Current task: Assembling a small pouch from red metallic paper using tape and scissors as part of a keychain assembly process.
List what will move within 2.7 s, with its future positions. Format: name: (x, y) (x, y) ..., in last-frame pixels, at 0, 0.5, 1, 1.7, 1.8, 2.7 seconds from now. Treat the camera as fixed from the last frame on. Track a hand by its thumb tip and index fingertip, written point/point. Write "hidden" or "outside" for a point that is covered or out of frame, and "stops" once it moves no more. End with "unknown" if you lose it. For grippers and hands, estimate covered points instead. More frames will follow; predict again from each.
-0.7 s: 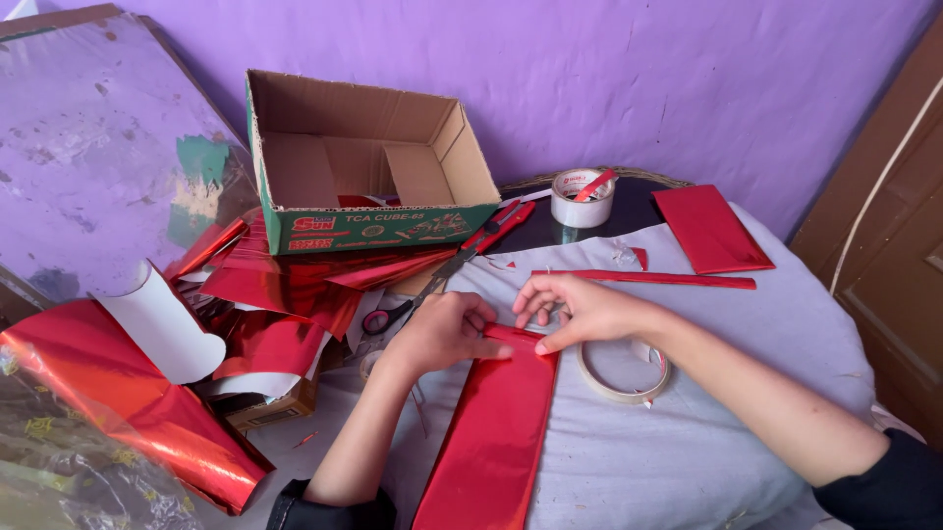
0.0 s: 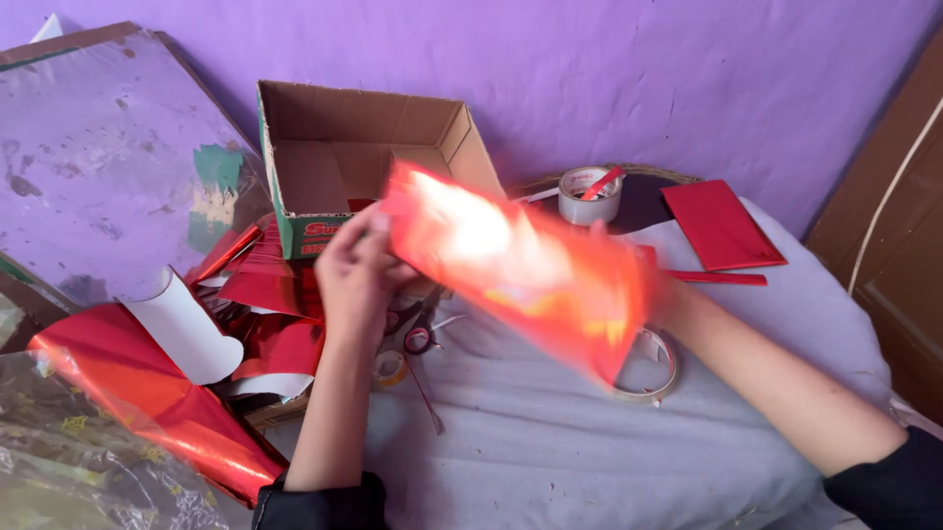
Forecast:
long red metallic paper pouch: (516, 274) (514, 195) (504, 218) (537, 187) (551, 191) (691, 252)
left hand: (382, 224)/(382, 209) (400, 228)/(398, 217) (402, 236)/(379, 204) (400, 223)/(432, 280) (402, 222)/(450, 248) (440, 268)/(427, 266)
right hand: (601, 215)/(548, 249) (611, 194)/(605, 176) (610, 204)/(614, 151) (631, 180)/(634, 189) (648, 159)/(643, 170) (657, 233)/(681, 208)

